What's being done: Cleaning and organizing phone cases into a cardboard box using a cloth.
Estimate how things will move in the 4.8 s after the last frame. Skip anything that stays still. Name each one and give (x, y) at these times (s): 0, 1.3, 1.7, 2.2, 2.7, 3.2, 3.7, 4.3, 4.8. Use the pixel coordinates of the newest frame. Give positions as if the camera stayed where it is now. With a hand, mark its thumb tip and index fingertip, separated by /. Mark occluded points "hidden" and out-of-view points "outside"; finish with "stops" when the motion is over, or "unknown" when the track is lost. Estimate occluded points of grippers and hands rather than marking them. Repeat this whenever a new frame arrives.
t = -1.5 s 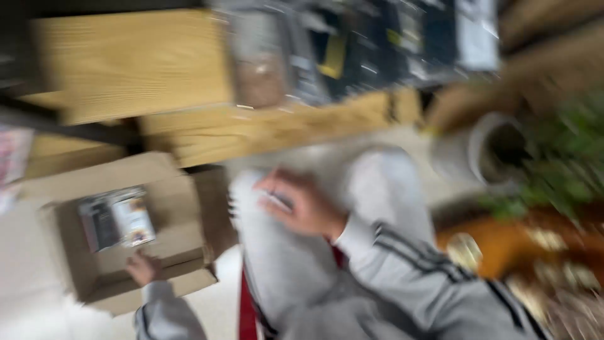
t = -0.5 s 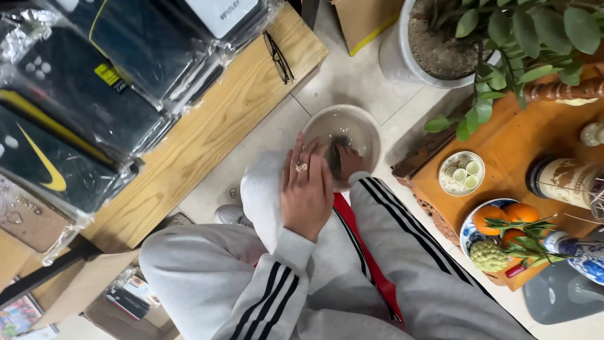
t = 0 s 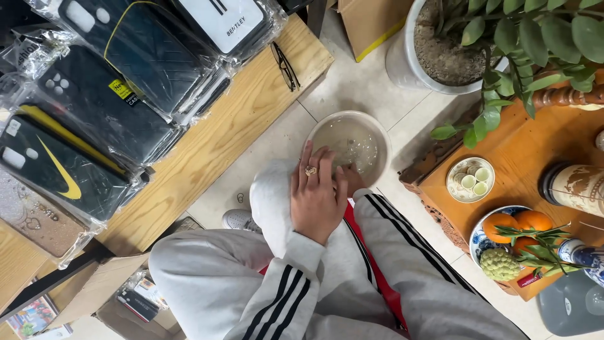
gray cleaning cloth: hidden (351, 155) (349, 155) (346, 163) (353, 173) (362, 177) (369, 179) (375, 185) (389, 195)
left hand: (338, 168)/(335, 153) (335, 170)/(329, 159) (335, 170)/(330, 159) (336, 168)/(331, 160) (342, 164)/(337, 161) (360, 190)/(356, 164) (356, 172)/(362, 161) (368, 199)/(367, 176) (370, 189)/(383, 169)
right hand: (334, 175)/(340, 171) (342, 148)/(342, 154) (345, 144)/(342, 161) (353, 144)/(344, 163) (350, 163)/(357, 164) (371, 168)/(372, 177) (369, 179)/(379, 161) (379, 182)/(372, 172) (391, 187)/(375, 176)

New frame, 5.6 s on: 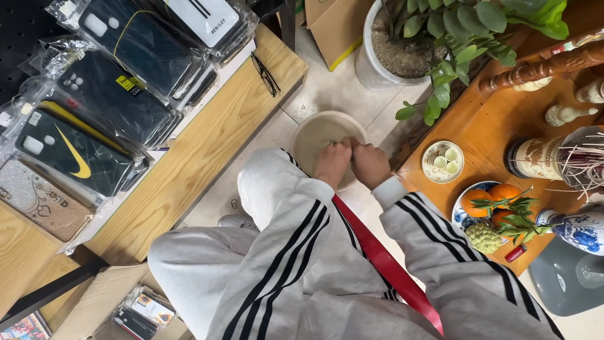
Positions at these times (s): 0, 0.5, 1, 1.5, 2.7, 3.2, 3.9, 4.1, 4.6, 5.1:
gray cleaning cloth: (362, 156) (354, 151) (381, 173) hidden (347, 152) (362, 149) hidden hidden hidden hidden
left hand: (339, 149)/(342, 150) (334, 154)/(334, 155) (360, 148)/(364, 155) (350, 152)/(354, 157) (344, 161)/(336, 161) (343, 145)/(345, 142) (337, 147)/(340, 155) (332, 148)/(336, 155) (337, 153)/(334, 154) (340, 154)/(338, 155)
right hand: (356, 157)/(355, 149) (355, 169)/(338, 136) (365, 182)/(356, 173) (350, 178)/(357, 176) (348, 162)/(344, 136) (370, 146)/(349, 140) (341, 162)/(339, 148) (343, 154)/(339, 138) (345, 146)/(336, 129) (344, 142)/(336, 130)

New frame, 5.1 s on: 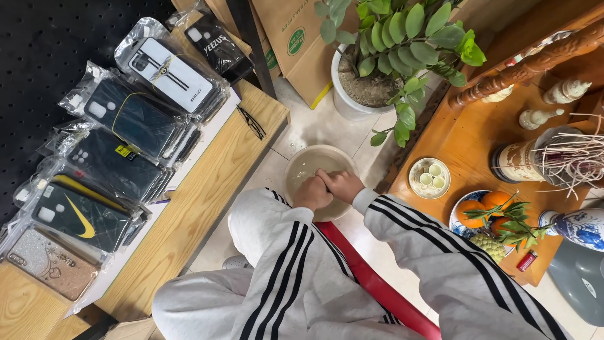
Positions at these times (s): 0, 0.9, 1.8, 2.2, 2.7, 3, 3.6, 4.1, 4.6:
left hand: (324, 190)/(323, 191) (316, 179)/(319, 181) (326, 182)/(328, 187) (320, 185)/(323, 191) (321, 188)/(322, 194) (321, 189)/(321, 195) (321, 189)/(320, 194) stops
right hand: (327, 178)/(318, 168) (335, 169)/(327, 171) (331, 204)/(344, 203) (329, 189)/(328, 177) (333, 185)/(326, 169) (330, 184)/(323, 172) (325, 182)/(319, 174) (327, 178)/(323, 174) (327, 176)/(324, 174)

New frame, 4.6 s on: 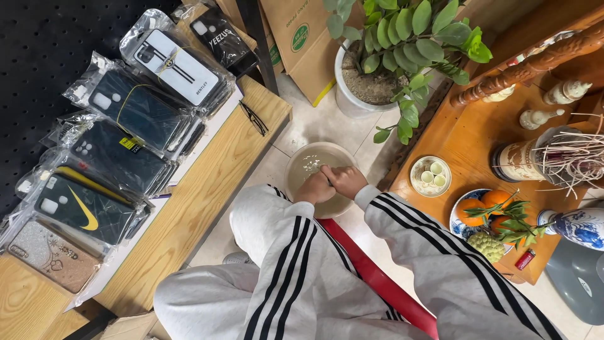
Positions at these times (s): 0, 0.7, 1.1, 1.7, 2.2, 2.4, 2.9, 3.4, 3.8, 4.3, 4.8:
gray cleaning cloth: hidden (344, 174) (335, 146) (176, 259) (178, 262) (180, 260) (169, 268) (158, 275) (173, 268) (185, 267) (189, 265)
left hand: (327, 186)/(327, 186) (333, 191)/(328, 160) (196, 217)/(177, 196) (179, 266)/(191, 260) (176, 271)/(179, 263) (170, 278)/(171, 269) (154, 281)/(158, 279) (156, 281)/(151, 284) (154, 280)/(168, 280) (176, 275)/(170, 274) (178, 281)/(172, 292)
right hand: (330, 170)/(326, 168) (355, 179)/(349, 161) (345, 150)/(342, 126) (188, 274)/(181, 256) (187, 257)/(190, 253) (188, 239)/(188, 243) (181, 247)/(182, 245) (171, 256)/(174, 251) (170, 248)/(168, 248) (183, 239)/(184, 234) (194, 246)/(186, 241)

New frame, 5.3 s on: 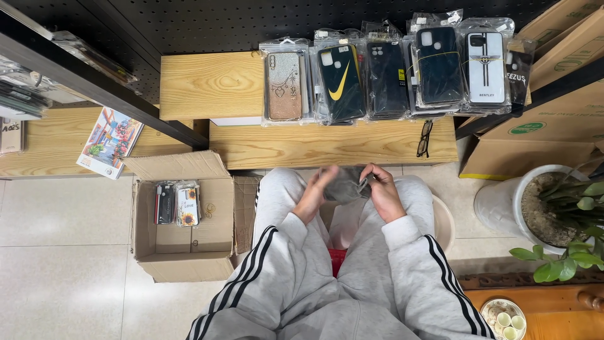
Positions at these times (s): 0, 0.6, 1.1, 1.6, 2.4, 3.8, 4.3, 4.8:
gray cleaning cloth: (346, 184) (341, 167) (355, 165) (360, 168) (355, 173) (353, 175) (357, 171) (363, 168)
rose-gold glitter phone case in plastic sleeve: (285, 86) (285, 86) (285, 86) (277, 114) (329, 178) (334, 185) stops
left hand: (340, 159)/(323, 165) (344, 170)/(333, 162) (287, 121)/(280, 122) (259, 147)/(249, 153) (318, 205)/(316, 183) (324, 214)/(328, 191) (327, 214)/(335, 204) (326, 212)/(332, 196)
right hand: (364, 183)/(359, 182) (351, 166)/(348, 162) (368, 159)/(368, 151) (367, 159)/(370, 150) (353, 181)/(353, 163) (345, 183)/(349, 166) (350, 179)/(356, 162) (357, 175)/(365, 159)

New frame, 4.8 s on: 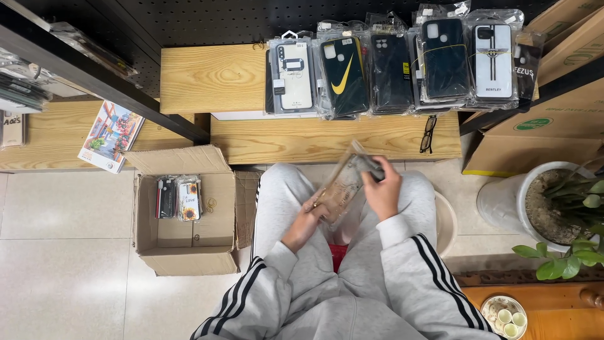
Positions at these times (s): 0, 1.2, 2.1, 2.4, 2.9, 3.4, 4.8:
gray cleaning cloth: (368, 167) (361, 167) (351, 177) (361, 172) (340, 193) (368, 169) (376, 167)
rose-gold glitter phone case in plastic sleeve: (343, 184) (331, 176) (335, 183) (333, 177) (323, 173) (340, 186) (338, 182)
left hand: (330, 212)/(336, 195) (324, 204)/(324, 203) (327, 212)/(329, 180) (325, 209)/(324, 182) (312, 200)/(317, 191) (337, 215)/(345, 205) (332, 208)/(340, 198)
right hand: (361, 173)/(369, 157) (354, 174)/(362, 159) (346, 186)/(348, 169) (352, 182)/(357, 165) (332, 203)/(330, 190) (358, 170)/(361, 163) (368, 169)/(373, 158)

